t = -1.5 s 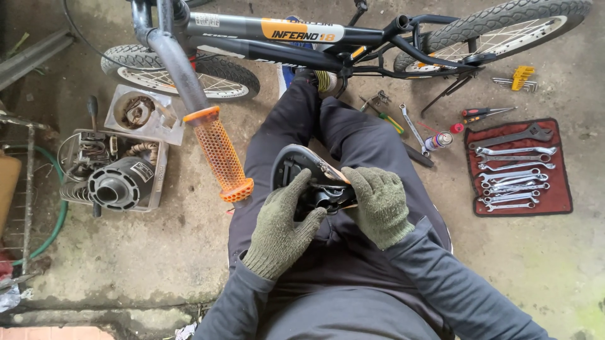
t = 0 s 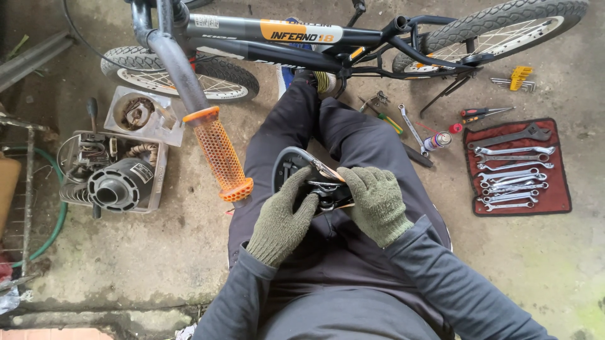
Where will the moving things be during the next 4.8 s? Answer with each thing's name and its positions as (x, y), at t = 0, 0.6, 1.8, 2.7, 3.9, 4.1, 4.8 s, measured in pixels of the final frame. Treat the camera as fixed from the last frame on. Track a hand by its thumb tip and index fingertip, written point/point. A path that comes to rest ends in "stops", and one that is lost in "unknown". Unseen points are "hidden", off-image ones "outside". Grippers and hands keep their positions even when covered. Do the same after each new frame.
black and peach bicycle saddle: (314, 183) (308, 187) (303, 238) (304, 238) (303, 235) (302, 234) (300, 229)
left hand: (315, 197)/(311, 167) (313, 205)/(307, 172) (303, 230)/(316, 208) (303, 233)/(316, 201) (304, 225)/(312, 196) (302, 226)/(310, 197) (304, 204)/(307, 177)
right hand: (338, 196)/(338, 170) (324, 209)/(329, 170) (327, 252)/(323, 201) (331, 247)/(318, 207) (335, 244)/(313, 201) (328, 252)/(315, 206) (322, 243)/(311, 193)

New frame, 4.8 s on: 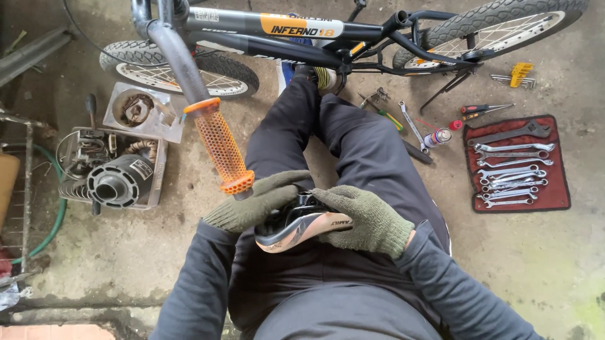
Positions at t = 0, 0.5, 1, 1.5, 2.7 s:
black and peach bicycle saddle: (301, 225) (308, 207) (310, 203) (325, 154) (338, 134)
left hand: (305, 200)/(307, 174) (314, 212)/(319, 173) (316, 224)/(324, 183) (318, 188)/(289, 143) (326, 149)/(310, 132)
right hand: (323, 239)/(311, 189) (328, 216)/(339, 158) (337, 204)/(325, 195) (352, 194)/(366, 171) (346, 184)/(354, 166)

